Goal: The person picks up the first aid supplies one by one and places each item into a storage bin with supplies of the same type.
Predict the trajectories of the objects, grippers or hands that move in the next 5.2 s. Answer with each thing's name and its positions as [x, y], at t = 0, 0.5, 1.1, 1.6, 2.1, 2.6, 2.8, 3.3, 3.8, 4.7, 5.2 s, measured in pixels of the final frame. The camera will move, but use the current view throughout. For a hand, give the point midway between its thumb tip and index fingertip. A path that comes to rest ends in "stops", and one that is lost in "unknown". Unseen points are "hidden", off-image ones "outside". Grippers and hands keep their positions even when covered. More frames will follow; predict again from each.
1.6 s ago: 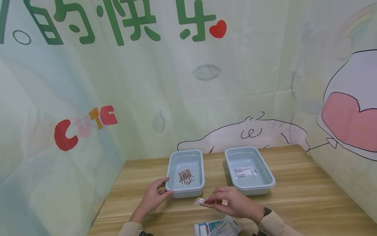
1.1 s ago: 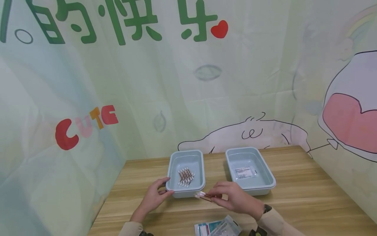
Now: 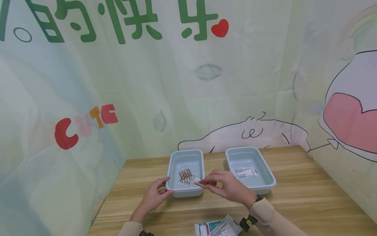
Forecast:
wrapped brown cotton swabs: [202, 184] [200, 180] [198, 176] [197, 175] [195, 174] [193, 174] [192, 173] [189, 173] [187, 173] [186, 175] [185, 178]
right hand: [197, 184] [195, 180] [194, 176] [192, 174] [189, 174] [187, 173] [187, 173] [183, 173] [182, 173] [180, 175] [178, 178]

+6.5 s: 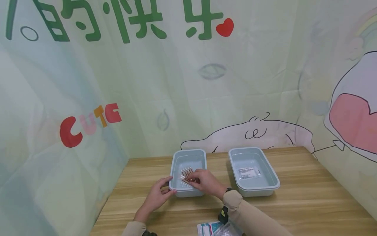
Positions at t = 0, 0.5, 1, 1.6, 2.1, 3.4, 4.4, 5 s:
right hand: [181, 181] [181, 180] [181, 180] [182, 178] [186, 172] [204, 161] [226, 157] [238, 157]

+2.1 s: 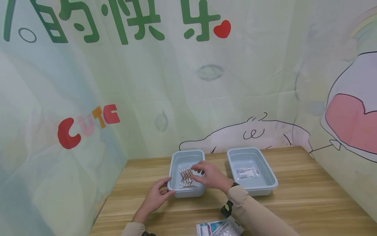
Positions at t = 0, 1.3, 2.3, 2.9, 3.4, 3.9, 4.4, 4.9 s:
right hand: [184, 172] [203, 161] [224, 157] [236, 157] [249, 156] [254, 156] [255, 158] [256, 160]

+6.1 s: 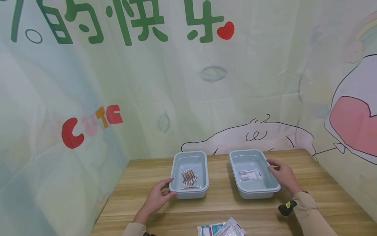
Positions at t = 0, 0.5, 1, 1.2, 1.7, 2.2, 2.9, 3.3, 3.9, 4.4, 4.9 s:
left hand: [169, 183] [167, 184] [166, 184] [165, 183] [170, 183] [179, 186] [197, 204] [201, 211] [202, 219] [202, 221] [201, 228]

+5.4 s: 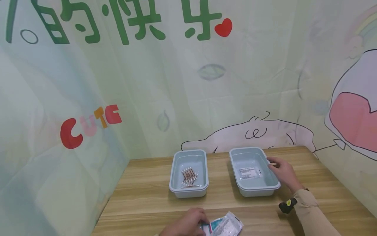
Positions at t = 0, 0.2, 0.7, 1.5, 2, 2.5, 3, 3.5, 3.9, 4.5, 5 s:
teal and white sachet: [214, 227] [214, 229] [213, 232] [213, 224] [213, 219] [212, 209] [211, 203] [213, 198] [216, 195] [221, 192] [225, 188]
white sachet with printed text: [228, 227] [218, 225] [216, 217] [219, 204] [219, 198] stops
left hand: [200, 229] [200, 228] [200, 229] [201, 220] [200, 216] [199, 207] [198, 202] [200, 197] [203, 195] [208, 191] [211, 188]

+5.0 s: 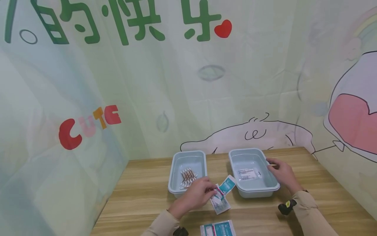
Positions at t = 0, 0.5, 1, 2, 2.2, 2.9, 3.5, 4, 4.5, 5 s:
teal and white sachet: [224, 189] [226, 187] [228, 184] [233, 181] [234, 180] [237, 177] [239, 174] [254, 181] stops
left hand: [211, 189] [213, 187] [215, 185] [220, 181] [222, 180] [224, 178] [226, 175] [231, 171] [229, 173] [227, 176]

